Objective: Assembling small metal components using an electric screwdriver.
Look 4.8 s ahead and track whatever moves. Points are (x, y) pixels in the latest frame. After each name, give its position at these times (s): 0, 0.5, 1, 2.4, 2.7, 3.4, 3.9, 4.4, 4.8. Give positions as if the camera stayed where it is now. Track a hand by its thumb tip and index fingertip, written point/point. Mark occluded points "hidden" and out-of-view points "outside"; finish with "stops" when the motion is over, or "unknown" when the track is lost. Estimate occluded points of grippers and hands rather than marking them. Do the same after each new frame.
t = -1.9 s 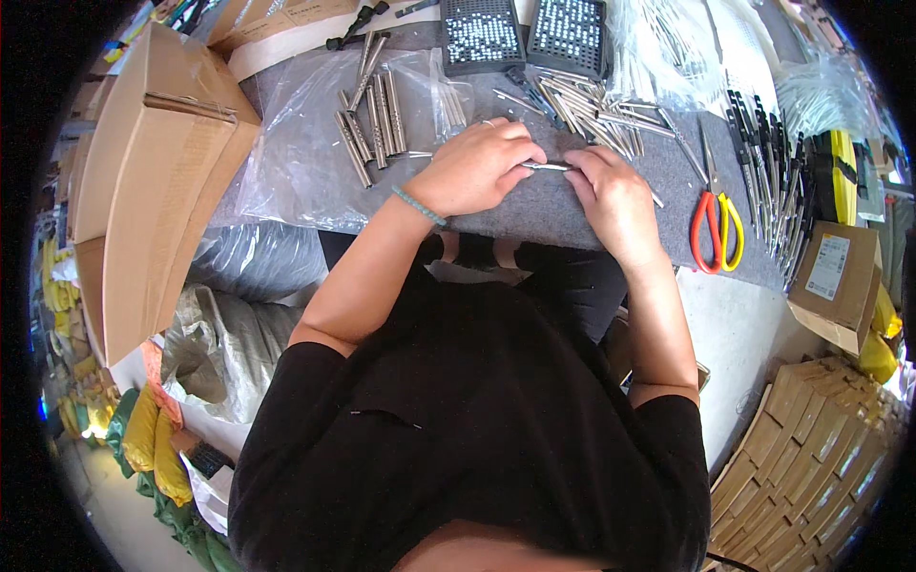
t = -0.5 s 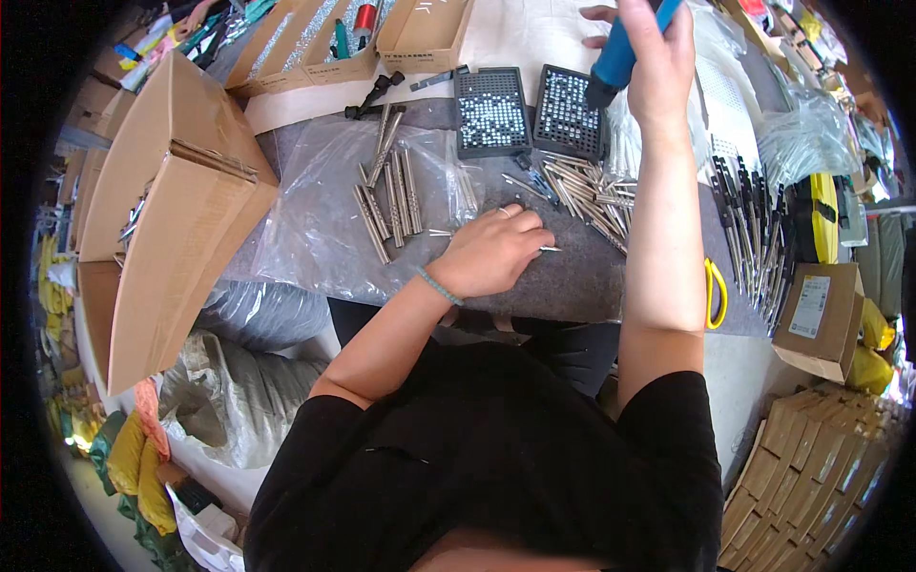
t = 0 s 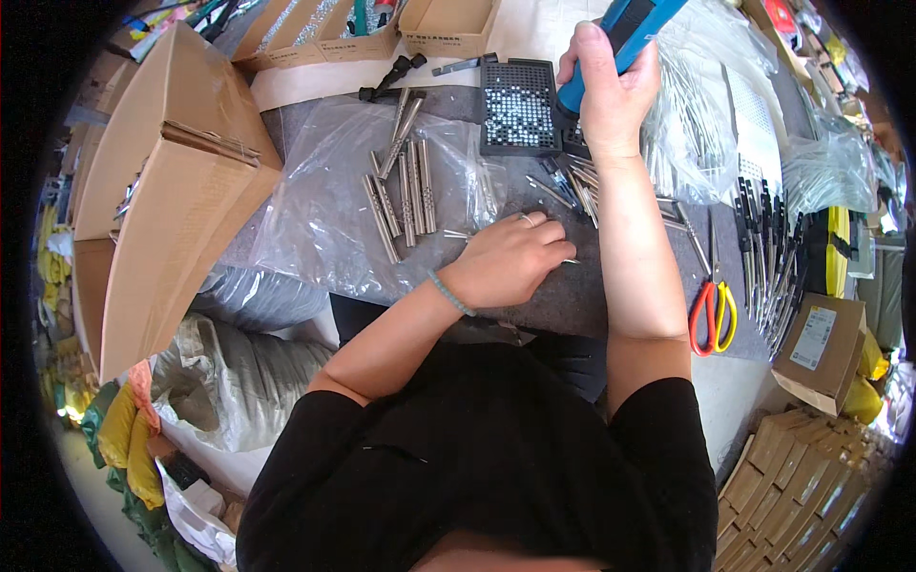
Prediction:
blue electric screwdriver: (618, 40) (618, 42) (658, 69) (682, 187) (684, 195) (678, 195) (671, 184) (731, 92) (695, 73)
left hand: (549, 267)/(566, 254) (545, 269)/(562, 256) (550, 268)/(565, 255) (555, 258)/(558, 242) (555, 256)/(555, 241) (554, 256)/(552, 247) (558, 254)/(553, 244) stops
right hand: (582, 27)/(590, 36) (585, 34)/(592, 40) (695, 76)/(656, 52) (658, 199)/(638, 155) (654, 210)/(642, 163) (648, 222)/(625, 162) (629, 228)/(605, 165) (728, 80)/(715, 69) (681, 62)/(676, 59)

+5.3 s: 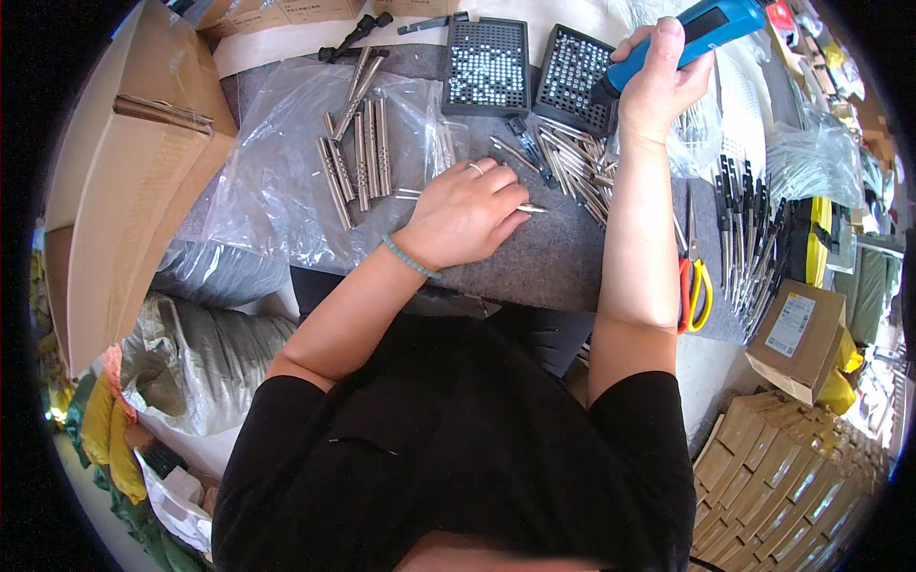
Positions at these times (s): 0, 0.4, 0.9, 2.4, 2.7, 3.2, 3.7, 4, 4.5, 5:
blue electric screwdriver: (681, 40) (718, 76) (658, 169) (630, 138) (621, 118) outside hidden hidden hidden hidden
metal tube assembly with prongs: (492, 203) (493, 197) hidden (494, 200) (485, 203) (480, 205) (470, 188) (477, 197) (471, 219) (491, 225)
black plastic sleeve piece: (339, 50) (339, 50) (339, 50) (339, 50) (339, 50) (354, 37) (305, 98) (338, 133) (358, 134) (378, 142)
right hand: (670, 24)/(669, 31) (745, 40)/(702, 33) (667, 158)/(634, 101) (626, 173)/(567, 97) (637, 137)/(595, 76) unknown

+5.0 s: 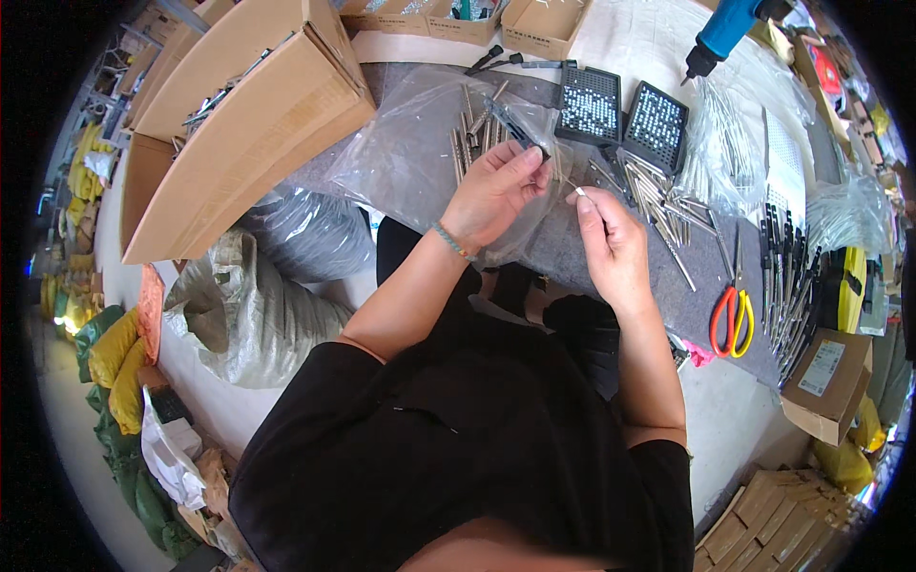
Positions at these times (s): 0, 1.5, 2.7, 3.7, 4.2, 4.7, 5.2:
metal tube assembly with prongs: (593, 209) (591, 220) (578, 211) (573, 206) (575, 210) (737, 254) hidden
black plastic sleeve piece: (518, 133) (558, 166) (548, 163) (537, 155) (543, 161) hidden hidden
left hand: (524, 155)/(534, 157) (557, 182)/(580, 190) (545, 180)/(571, 188) (541, 181)/(566, 182) (548, 187)/(571, 189) (558, 213)/(574, 218) (484, 123)/(470, 119)
right hand: (579, 205)/(575, 197) (575, 221)/(583, 206) (566, 213)/(565, 205) (562, 209)/(571, 198) (564, 216)/(572, 202) (731, 256)/(741, 240) (734, 220)/(743, 203)

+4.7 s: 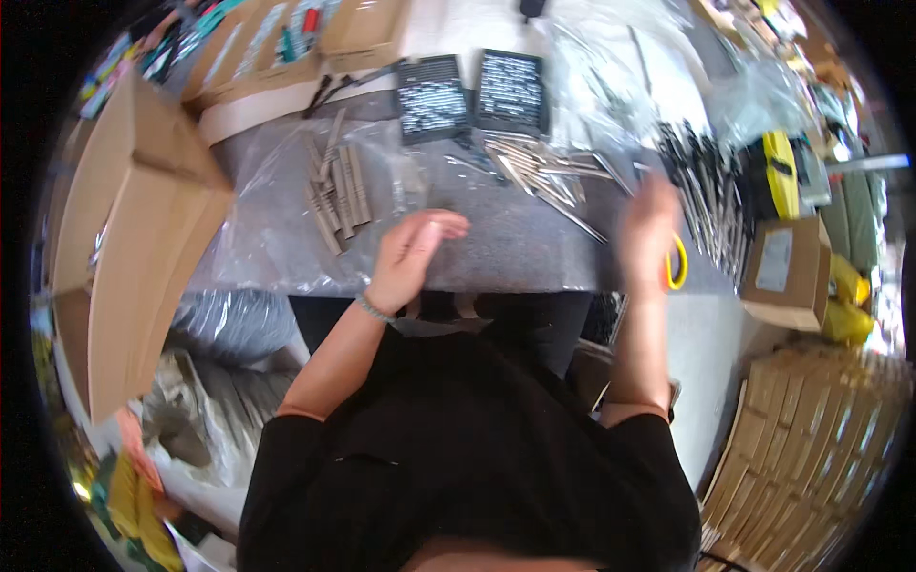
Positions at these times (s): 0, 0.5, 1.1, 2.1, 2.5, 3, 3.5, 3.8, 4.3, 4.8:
perforated metal tube: hidden (342, 218) (409, 178) (461, 159) (434, 169) (435, 166) (418, 171) (435, 179) (432, 191) (453, 206)
pair of thin metal strips: hidden hidden (610, 88) (519, 169) (489, 199) (508, 182) (515, 198) (513, 187) (515, 207) (511, 209)
left hand: (441, 226)/(461, 222) (346, 156)/(333, 156) (388, 227)/(389, 215) (490, 179)/(507, 175) (475, 186)/(492, 189) (451, 178)/(475, 169) (434, 179)/(458, 167) (434, 192)/(438, 168) (401, 197)/(416, 167) (424, 213)/(428, 188)
right hand: (646, 196)/(652, 177) (638, 159)/(643, 140) (607, 110)/(609, 104) (535, 197)/(522, 199) (514, 219)/(509, 216) (529, 210)/(531, 201) (544, 222)/(546, 213) (547, 217)/(550, 204) (551, 223)/(556, 214) (536, 222)/(542, 214)

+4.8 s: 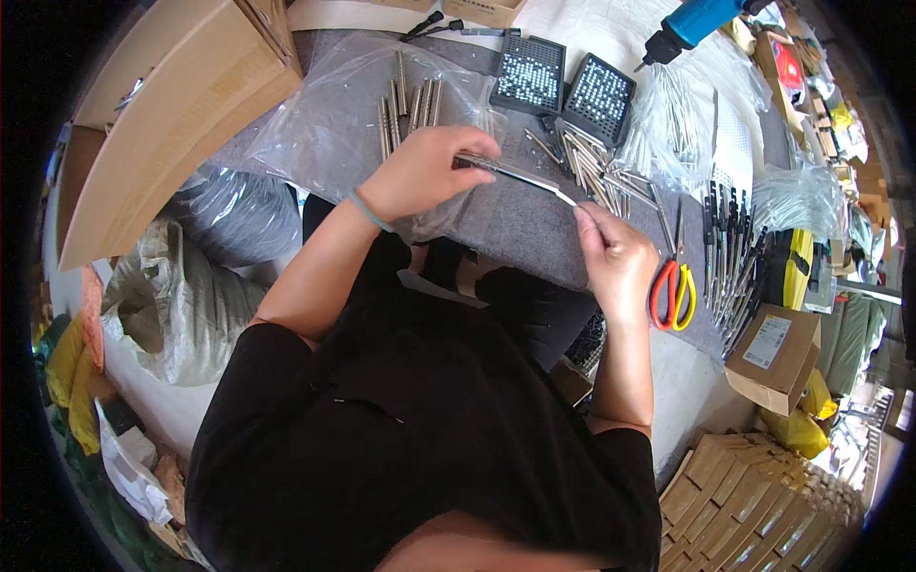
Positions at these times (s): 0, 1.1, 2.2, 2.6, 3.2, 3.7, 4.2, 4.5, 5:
perforated metal tube: (507, 172) (523, 177) (540, 197) (534, 181) (520, 176) stops
pair of thin metal strips: (558, 194) (541, 193) (495, 149) (502, 137) (472, 136) stops
left hand: (476, 168)/(489, 147) (511, 156)/(526, 159) (526, 170)/(537, 167) (493, 133)/(524, 134) (500, 160)/(517, 152) (499, 168)/(514, 153) (499, 170)/(516, 154) unknown
right hand: (578, 215)/(584, 209) (563, 224)/(571, 212) (547, 225)/(557, 212) (543, 217)/(555, 205) (551, 221)/(560, 208) (554, 218)/(570, 204) (553, 219)/(569, 204) (557, 217)/(574, 207) (554, 216)/(564, 201)

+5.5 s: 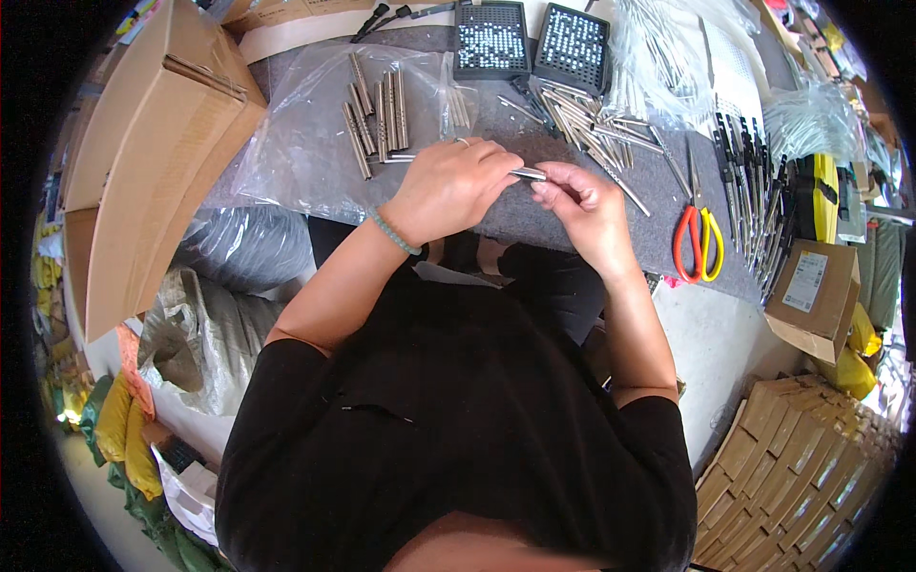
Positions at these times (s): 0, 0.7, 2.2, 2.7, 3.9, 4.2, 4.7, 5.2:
pair of thin metal strips: (408, 159) (412, 158) (412, 161) (411, 161) (421, 158) (419, 167) stops
short metal rod: hidden hidden (565, 168) (548, 168) (540, 161) (536, 167) (537, 167) (544, 171)
left hand: (506, 183)/(515, 166) (516, 171)/(519, 158) (516, 169)/(530, 163) (516, 169)/(531, 160) (523, 169)/(539, 157) (511, 175)/(531, 164) stops
right hand: (537, 190)/(537, 173) (533, 177)/(537, 160) (571, 178)/(576, 165) (556, 175)/(557, 163) (610, 83)/(610, 70) outside unknown

